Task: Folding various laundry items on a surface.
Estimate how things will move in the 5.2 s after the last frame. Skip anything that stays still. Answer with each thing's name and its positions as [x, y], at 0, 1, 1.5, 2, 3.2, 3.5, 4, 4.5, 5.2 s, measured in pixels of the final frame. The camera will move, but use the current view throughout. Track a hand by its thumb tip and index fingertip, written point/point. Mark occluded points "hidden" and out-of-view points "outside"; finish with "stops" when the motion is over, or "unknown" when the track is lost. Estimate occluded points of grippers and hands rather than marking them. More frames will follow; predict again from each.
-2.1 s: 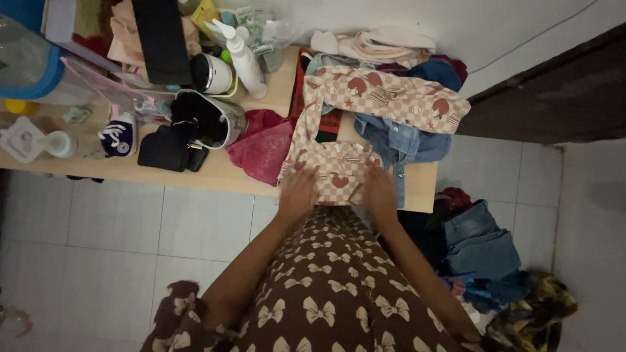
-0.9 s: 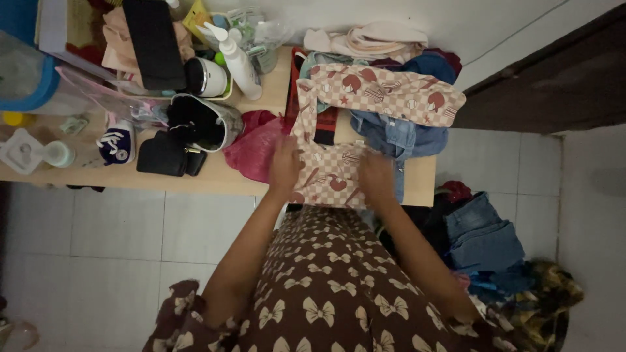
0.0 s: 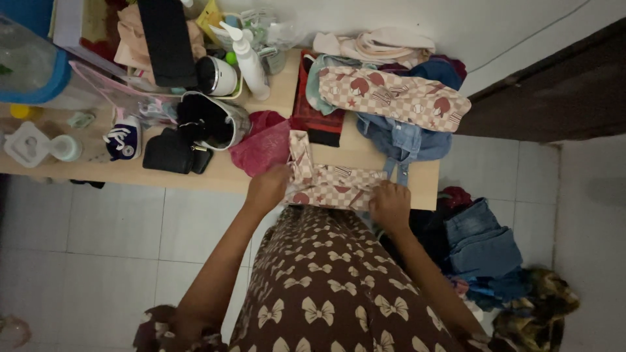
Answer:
pink checkered cartoon shirt: [333, 186] [343, 190] [338, 192] [346, 182] [352, 196] [357, 195] [352, 184] [340, 184] [344, 189]
dark pink pouch: [261, 145] [253, 160] stops
left hand: [285, 179]/[288, 175] [274, 188]/[268, 169] [298, 177]/[301, 176] [335, 158]/[330, 145] [300, 182]/[300, 181] [320, 203]/[321, 188] [319, 185]/[318, 161] [299, 193]/[311, 177] [312, 215]/[314, 207]
right hand: [375, 199]/[376, 188] [349, 191]/[353, 170] [328, 150]/[329, 151] [360, 145]/[365, 137] [336, 235]/[335, 232] [332, 229]/[332, 225] [324, 210]/[329, 209] [372, 194]/[372, 188] [383, 200]/[388, 194]

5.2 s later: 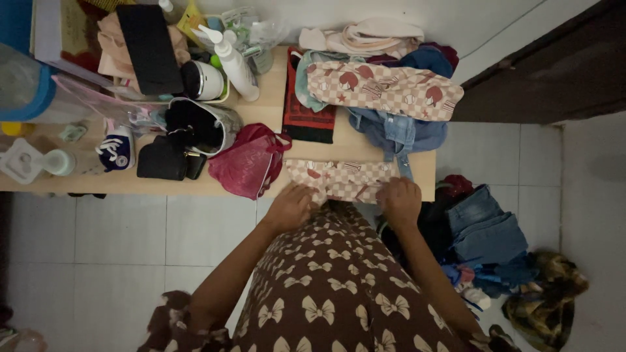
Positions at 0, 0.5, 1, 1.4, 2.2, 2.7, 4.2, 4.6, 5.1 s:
pink checkered cartoon pants: [384, 90] [384, 90] [384, 90] [384, 90] [384, 90] [384, 90] [387, 93] [391, 88] [368, 176]
left hand: [312, 208]/[313, 200] [317, 186]/[304, 155] [302, 172]/[308, 163] [318, 171]/[324, 170] [333, 180]/[332, 179] [341, 168]/[338, 167] [319, 90]/[316, 96] [317, 81]/[314, 80] [307, 178]/[298, 169]
right hand: [383, 190]/[387, 183] [358, 197]/[385, 170] [347, 220]/[346, 212] [323, 218]/[324, 212] [365, 178]/[379, 174] [375, 184]/[391, 180] [453, 111]/[450, 105] [456, 103]/[458, 101] [429, 176]/[434, 177]

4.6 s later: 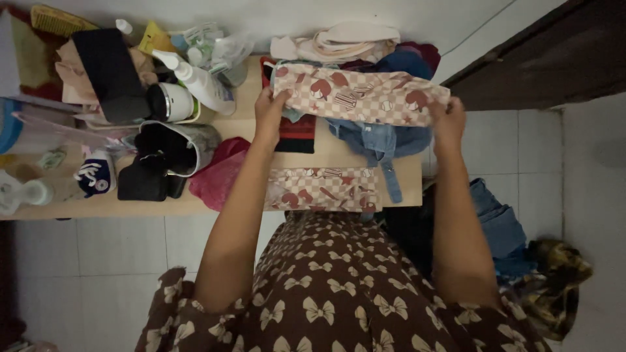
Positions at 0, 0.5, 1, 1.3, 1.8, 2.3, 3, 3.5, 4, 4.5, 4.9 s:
pink checkered cartoon shirt: [322, 190] hidden hidden hidden hidden hidden [312, 181] [311, 185] [308, 190] [312, 187] [300, 179]
pink checkered cartoon pants: [359, 96] [347, 184] [327, 185] [327, 184] [328, 180] [335, 177] hidden hidden hidden hidden hidden
left hand: [288, 92]/[286, 90] [289, 188]/[281, 178] [290, 192]/[281, 178] [287, 194]/[279, 177] [317, 218]/[322, 192] [318, 198]/[320, 182] [298, 171]/[297, 171] [307, 182]/[305, 177] [312, 193]/[302, 168] [315, 190]/[303, 168] [300, 172]/[308, 172]
right hand: [433, 102]/[436, 99] [413, 178]/[419, 178] [343, 203]/[353, 192] [376, 188]/[383, 186] [365, 188]/[379, 192] [371, 179]/[383, 178] [290, 224]/[283, 205] [319, 184]/[323, 165] [316, 191]/[320, 167] [319, 183]/[336, 165] [309, 186]/[318, 171]

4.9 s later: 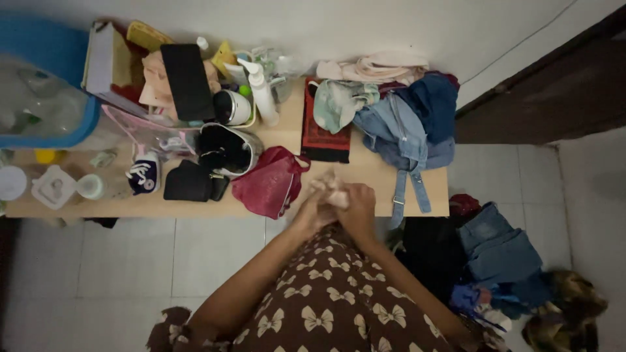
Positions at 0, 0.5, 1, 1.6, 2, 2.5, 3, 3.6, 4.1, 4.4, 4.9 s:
pink checkered cartoon shirt: [331, 192] [320, 176] [305, 140] [320, 113] [320, 89] [326, 95] [325, 89] stops
mint green garment: [339, 104] [339, 104] [323, 87] [376, 81] [372, 73] [381, 59] stops
peach garment: [376, 68] [376, 68] [376, 68] [376, 68] [376, 68] [376, 71] [415, 1] [398, 61] [386, 6] [372, 48] [387, 81]
left hand: [325, 188]/[331, 190] [320, 172]/[321, 161] [304, 149]/[302, 138] [316, 133]/[319, 120] [313, 117]/[290, 98] [326, 122]/[315, 96] [337, 74]/[328, 58] outside outside [388, 34]/[379, 16] [380, 5]/[399, 14]
right hand: [332, 202]/[342, 189] [341, 185]/[358, 161] [341, 114]/[334, 107] [421, 99]/[420, 97] [413, 106]/[412, 100] [390, 75]/[393, 66] outside outside outside outside [434, 44]/[431, 42]

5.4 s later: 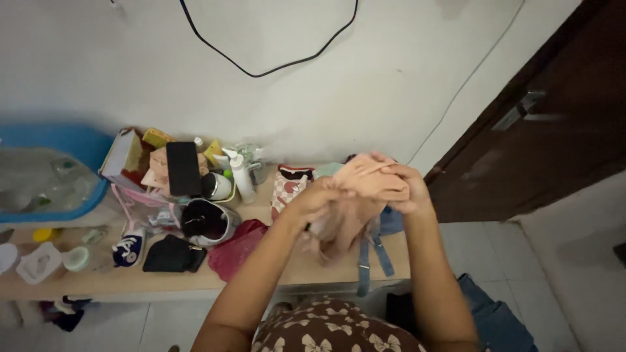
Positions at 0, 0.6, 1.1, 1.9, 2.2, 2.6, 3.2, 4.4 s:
peach garment: [354, 200] [332, 213] [343, 206] [334, 234] [343, 243] [332, 251] [332, 234] [355, 243]
left hand: [348, 199]/[353, 197] [336, 212]/[343, 197] [325, 210]/[318, 198] [340, 221]/[325, 213] [317, 218]/[320, 213] [302, 241]/[327, 238] [315, 236]/[320, 231] [346, 224]/[340, 223]
right hand: [386, 166]/[372, 159] [363, 190]/[366, 187] [401, 174]/[403, 176] [360, 222]/[356, 213] [369, 206]/[352, 204] [348, 203]/[338, 204] [390, 207]/[387, 208] [371, 228]/[371, 214]

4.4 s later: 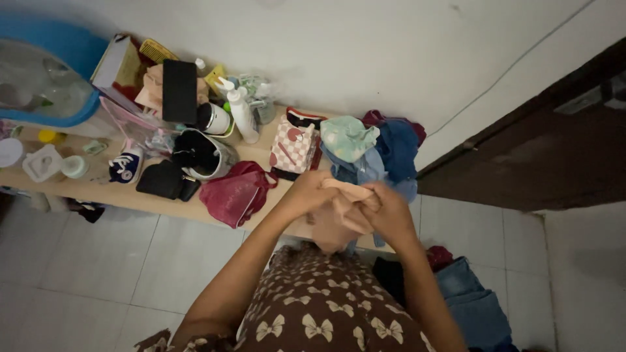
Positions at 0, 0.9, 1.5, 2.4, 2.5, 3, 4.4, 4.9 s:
peach garment: [342, 211] [332, 212] [326, 216] [326, 196] [324, 196] [336, 198] [314, 214] [285, 220]
left hand: [335, 193]/[329, 190] [323, 191]/[328, 187] [313, 220]/[338, 210] [322, 213]/[322, 191] [310, 202]/[310, 180] [259, 162]/[257, 153] [317, 185]/[324, 173] [288, 167]/[293, 179]
right hand: [359, 203]/[363, 187] [375, 205]/[371, 193] [356, 182]/[359, 171] [380, 177]/[383, 183] [410, 175]/[418, 187] [454, 187]/[471, 205] [356, 186]/[352, 187] [319, 207]/[329, 175]

